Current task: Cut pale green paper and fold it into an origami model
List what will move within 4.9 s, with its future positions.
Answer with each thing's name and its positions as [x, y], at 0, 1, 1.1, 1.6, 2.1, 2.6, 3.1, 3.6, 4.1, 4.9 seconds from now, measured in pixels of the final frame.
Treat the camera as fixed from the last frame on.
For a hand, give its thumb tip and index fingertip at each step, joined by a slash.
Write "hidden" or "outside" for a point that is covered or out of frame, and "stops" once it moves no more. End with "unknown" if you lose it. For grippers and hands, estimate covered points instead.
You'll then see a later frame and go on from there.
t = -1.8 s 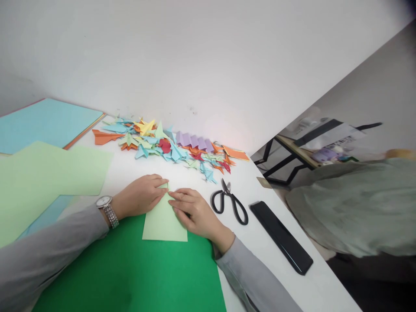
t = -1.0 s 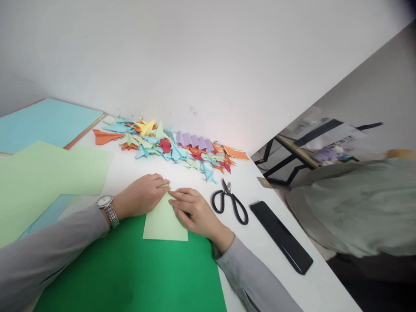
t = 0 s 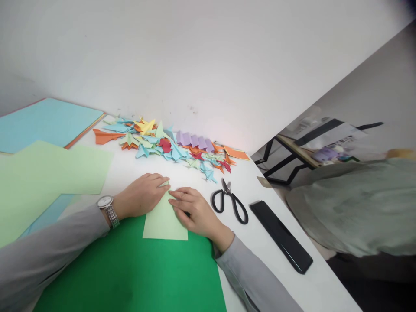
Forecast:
left hand: [162, 193]/[170, 188] [162, 193]/[170, 191] [162, 193]/[170, 190] [163, 192]/[170, 185] [164, 193]/[168, 181] [164, 192]/[171, 184] [166, 193]/[170, 188] [166, 197]/[171, 190] [167, 200]/[171, 191] [169, 202]/[172, 189]
right hand: [177, 207]/[167, 204] [176, 207]/[166, 204] [177, 207]/[167, 204] [176, 207]/[166, 204] [176, 208]/[166, 204] [176, 208]/[167, 204] [176, 208]/[166, 203] [176, 208]/[166, 204] [174, 204]/[166, 204] [179, 238]/[189, 252]

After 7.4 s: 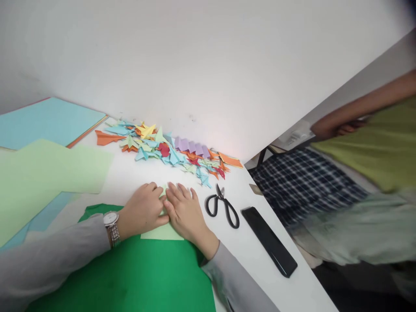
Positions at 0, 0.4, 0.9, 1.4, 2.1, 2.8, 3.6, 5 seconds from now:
small pale green folded paper: [162, 218] [163, 218] [163, 219] [157, 216] [157, 215] [156, 211] [158, 215] [161, 218]
left hand: [167, 210]/[162, 206] [166, 209]/[162, 204] [166, 208]/[162, 205] [167, 196]/[168, 190] [165, 195]/[168, 187] [151, 180]/[153, 181] [157, 190]/[158, 191] [164, 203]/[165, 199]
right hand: [165, 201]/[164, 191] [163, 191]/[162, 185] [166, 202]/[165, 196] [159, 212]/[164, 195] [157, 230]/[168, 223] [165, 195]/[164, 185] [165, 197]/[161, 196] [168, 200]/[163, 196]

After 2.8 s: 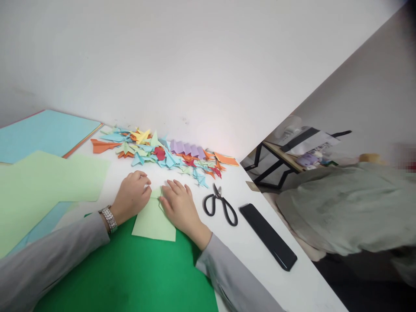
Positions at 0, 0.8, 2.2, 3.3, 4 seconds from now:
small pale green folded paper: [155, 215] [157, 219] [160, 222] stops
left hand: [148, 185]/[151, 185] [155, 193]/[155, 195] [162, 206]/[163, 202] [161, 216]/[165, 204] [157, 213]/[164, 206]
right hand: [163, 199]/[161, 189] [162, 201]/[159, 200] [166, 203]/[161, 199] [162, 202]/[165, 188] [164, 201]/[165, 188]

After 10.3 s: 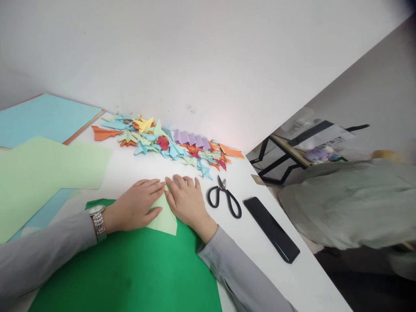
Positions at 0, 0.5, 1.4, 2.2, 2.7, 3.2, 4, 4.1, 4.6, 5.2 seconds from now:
left hand: [160, 207]/[168, 190] [161, 207]/[166, 192] [162, 212]/[167, 193] [162, 213]/[167, 195] [162, 213]/[167, 195] [162, 213]/[166, 195] [162, 212]/[164, 200] [162, 212]/[165, 199] [160, 215]/[164, 199] [139, 239]/[148, 221]

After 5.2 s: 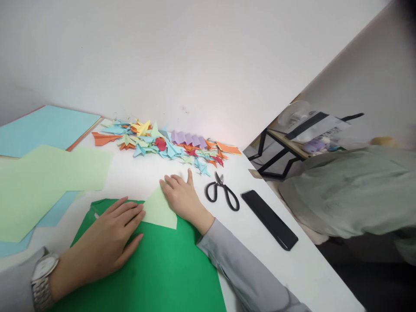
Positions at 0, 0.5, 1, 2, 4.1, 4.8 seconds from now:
small pale green folded paper: [159, 208] [158, 208] [162, 208] [163, 207] [159, 204] [158, 199]
left hand: [142, 233]/[150, 218] [151, 192]/[157, 194] [157, 193]/[162, 194] [157, 193]/[161, 193] unknown
right hand: [166, 189]/[159, 182] [165, 189]/[158, 182] [164, 188]/[162, 182] [169, 180]/[166, 175] [171, 182]/[166, 172] [169, 179]/[168, 180]

